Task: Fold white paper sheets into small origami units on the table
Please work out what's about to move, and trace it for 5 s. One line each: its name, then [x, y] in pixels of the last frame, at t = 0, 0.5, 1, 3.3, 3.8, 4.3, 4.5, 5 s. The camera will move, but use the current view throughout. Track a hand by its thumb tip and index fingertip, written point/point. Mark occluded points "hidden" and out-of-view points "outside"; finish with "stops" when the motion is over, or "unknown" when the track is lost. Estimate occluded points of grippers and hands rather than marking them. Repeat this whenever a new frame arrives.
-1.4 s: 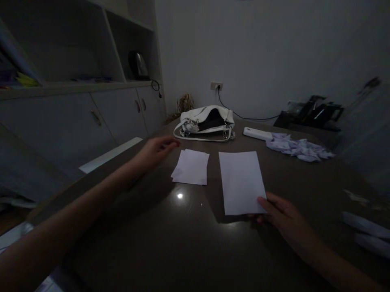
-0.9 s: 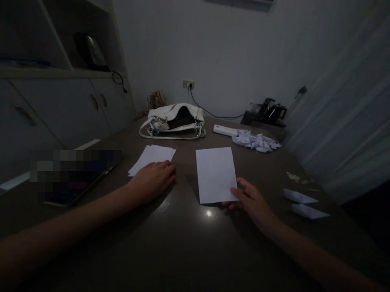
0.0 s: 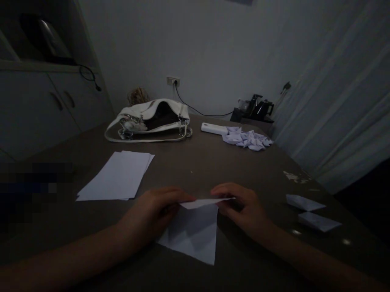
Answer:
left hand: [176, 202]/[192, 200] [178, 222]/[198, 203] [189, 233]/[198, 209] unknown
right hand: [217, 202]/[212, 198] [223, 221]/[206, 220] [228, 230]/[207, 225] [218, 230]/[209, 230] [217, 231]/[209, 232] [216, 232]/[208, 232] stops

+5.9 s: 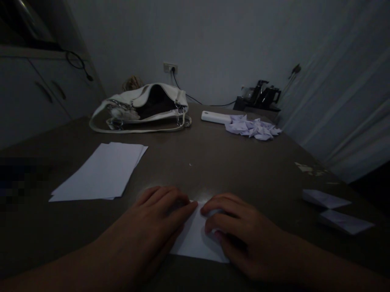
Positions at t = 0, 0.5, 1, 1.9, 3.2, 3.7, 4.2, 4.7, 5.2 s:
white paper sheet: [196, 233] [197, 232] [200, 230] [197, 228] [226, 247] [235, 251] [234, 249] [235, 249] [232, 247]
left hand: [175, 224]/[201, 212] [175, 224]/[203, 209] [175, 225]/[203, 209] [184, 231]/[186, 202] [202, 289]/[222, 284] unknown
right hand: [220, 236]/[207, 235] [221, 234]/[201, 217] [228, 219]/[218, 219] [218, 223]/[205, 204] [211, 233]/[213, 238] [213, 204]/[215, 208] [211, 201]/[219, 205] [211, 203]/[220, 210] [213, 237]/[221, 246]

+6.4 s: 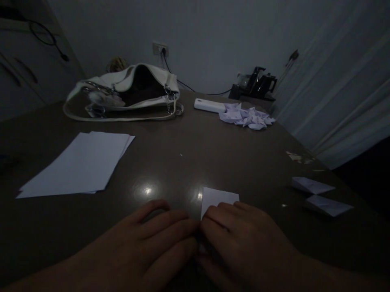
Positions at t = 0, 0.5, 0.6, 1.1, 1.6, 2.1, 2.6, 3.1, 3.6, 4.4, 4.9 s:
white paper sheet: [221, 227] [221, 232] [222, 233] [227, 240] [227, 239] [191, 226] [189, 213] [192, 214] [195, 236] [197, 251] [193, 253]
left hand: [187, 272]/[200, 249] [192, 280]/[207, 243] [193, 286]/[208, 247] [192, 271]/[210, 255] [191, 288]/[207, 263] [177, 239]/[178, 210] [171, 213]/[171, 192] [174, 220]/[170, 192] [176, 232]/[196, 230] [179, 283]/[199, 260] [178, 286]/[190, 265]
right hand: [195, 247]/[204, 243] [205, 238]/[210, 238] [210, 222]/[209, 226] [205, 196]/[212, 200] [205, 188]/[212, 190] [202, 198]/[200, 188] [199, 205]/[203, 189] [219, 184]/[205, 193] [203, 218]/[199, 215] [192, 231]/[200, 225] [203, 276]/[197, 238]

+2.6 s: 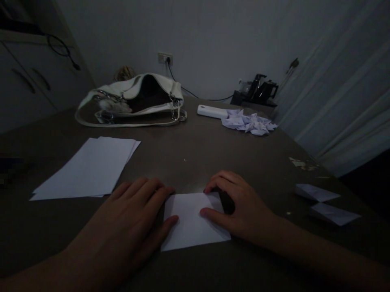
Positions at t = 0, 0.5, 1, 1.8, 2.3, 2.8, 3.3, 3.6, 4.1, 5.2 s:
white paper sheet: [193, 219] [196, 220] [199, 242] [202, 258] [197, 260] [195, 260] [193, 261] [193, 261] [192, 261] [190, 259]
left hand: [176, 218]/[175, 197] [178, 225]/[175, 197] [180, 238]/[200, 236] [184, 291]/[203, 267] outside/[194, 272] outside/[193, 267] outside/[193, 267] outside/[193, 264] outside/[187, 266] outside/[188, 262]
right hand: [202, 210]/[207, 194] [223, 190]/[209, 199] [207, 224]/[203, 221] [196, 237]/[204, 232] [208, 284]/[201, 244] [204, 277]/[200, 244] [201, 271]/[197, 246] [202, 283]/[197, 242] [200, 286]/[198, 238] [198, 283]/[193, 232]

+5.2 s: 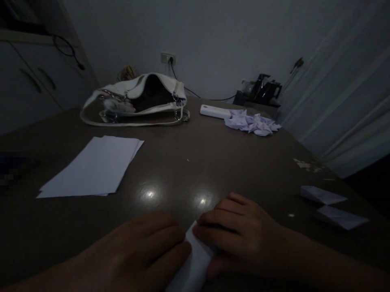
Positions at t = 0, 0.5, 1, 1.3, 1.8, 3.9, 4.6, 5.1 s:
white paper sheet: [194, 260] [193, 260] [192, 260] [193, 260] [196, 257] [196, 256] [200, 257] [195, 244]
left hand: outside/[192, 263] [188, 273]/[196, 252] [177, 288]/[184, 263] outside/[185, 273] [185, 291]/[194, 267] unknown
right hand: [202, 284]/[197, 233] [201, 283]/[195, 232] [201, 285]/[195, 231] [202, 283]/[195, 232] [200, 276]/[196, 233] [202, 241]/[197, 236] [205, 225]/[198, 223] [207, 217]/[209, 221]

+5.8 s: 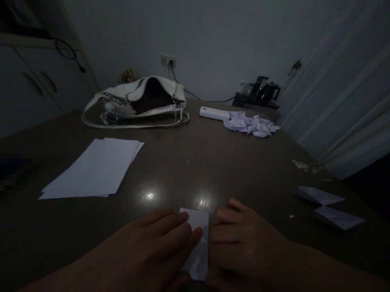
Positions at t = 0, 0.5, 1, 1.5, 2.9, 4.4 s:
white paper sheet: [195, 245] [195, 245] [194, 244] [195, 245] [196, 245] [189, 257]
left hand: [196, 256]/[201, 242] [198, 259]/[198, 245] [193, 256]/[200, 240] [190, 257]/[201, 237] [195, 259]/[201, 242] [189, 283]/[206, 230]
right hand: [203, 273]/[219, 268] [197, 276]/[211, 272] [205, 240]/[211, 246] [210, 205]/[215, 212] [203, 254]/[211, 276] [201, 271]/[200, 235]

